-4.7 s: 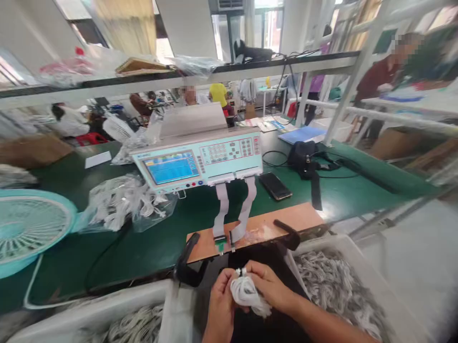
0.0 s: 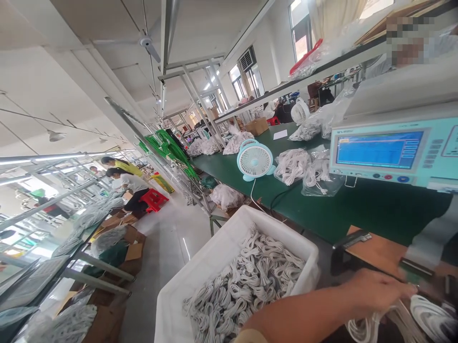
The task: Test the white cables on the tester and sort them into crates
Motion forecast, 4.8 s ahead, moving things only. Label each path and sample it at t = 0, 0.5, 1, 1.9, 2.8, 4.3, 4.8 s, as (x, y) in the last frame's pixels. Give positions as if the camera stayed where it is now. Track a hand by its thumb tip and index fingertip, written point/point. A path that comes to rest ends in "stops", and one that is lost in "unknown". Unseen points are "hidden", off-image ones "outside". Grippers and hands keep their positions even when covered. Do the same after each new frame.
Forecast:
coiled white cable: (402, 322) outside outside outside (444, 341) (448, 331) (445, 331)
coiled white cable: (364, 328) outside outside outside outside outside (405, 337)

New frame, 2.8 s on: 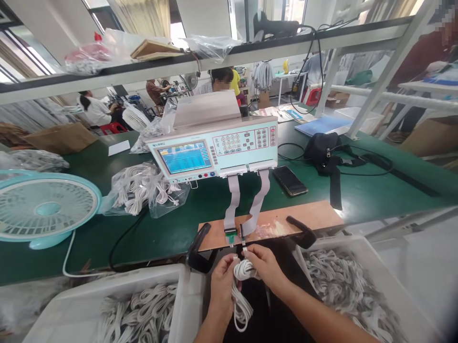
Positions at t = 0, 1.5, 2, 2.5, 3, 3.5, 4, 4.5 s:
coiled white cable: (241, 309) (237, 298) (235, 289) (236, 294) (238, 299) (269, 291) (273, 286) outside
left hand: (239, 257)/(237, 258) (233, 249)/(235, 259) (233, 247)/(236, 257) (234, 243)/(232, 258) (237, 260)/(244, 272) (258, 263)/(259, 257) (271, 316)/(276, 311) outside
right hand: (244, 251)/(246, 260) (241, 248)/(241, 253) (240, 252)/(240, 253) (239, 253)/(243, 256) unknown

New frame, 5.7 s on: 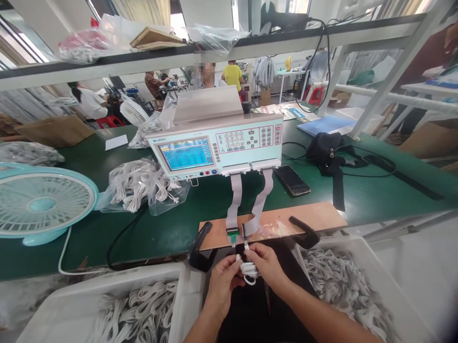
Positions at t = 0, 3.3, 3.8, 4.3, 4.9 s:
coiled white cable: hidden hidden hidden (248, 295) (280, 307)
coiled white cable: hidden hidden hidden (222, 308) (257, 323)
left hand: (242, 259)/(243, 258) outside unknown

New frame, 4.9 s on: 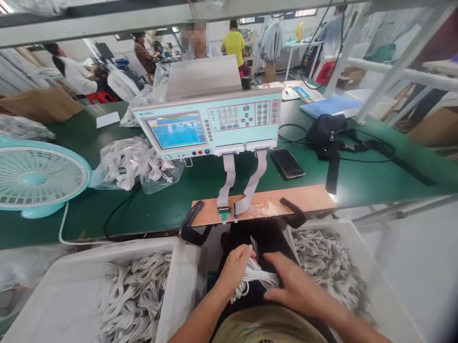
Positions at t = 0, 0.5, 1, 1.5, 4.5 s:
coiled white cable: (263, 276) (258, 263) (246, 289) (240, 250) hidden
coiled white cable: (240, 288) (243, 295) (236, 284) (230, 274) (220, 276)
left hand: (253, 245)/(255, 258) (255, 260)/(254, 257) (244, 253)/(246, 257) (231, 243)/(234, 237) (210, 242)/(221, 252)
right hand: (272, 286)/(267, 256) (259, 276)/(252, 261) (250, 279)/(244, 275) (237, 229)/(243, 239) (312, 253)/(320, 258)

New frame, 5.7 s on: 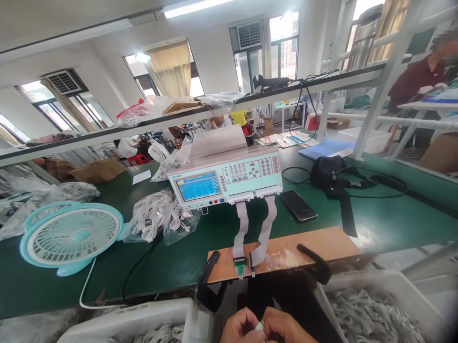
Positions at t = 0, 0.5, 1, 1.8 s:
coiled white cable: (260, 329) (261, 323) (262, 318) (256, 305)

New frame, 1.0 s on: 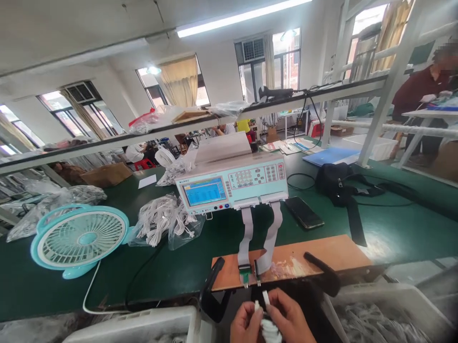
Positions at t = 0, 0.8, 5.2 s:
coiled white cable: (269, 329) (262, 314) hidden
right hand: (266, 301)/(267, 310) (259, 290)/(263, 299) outside

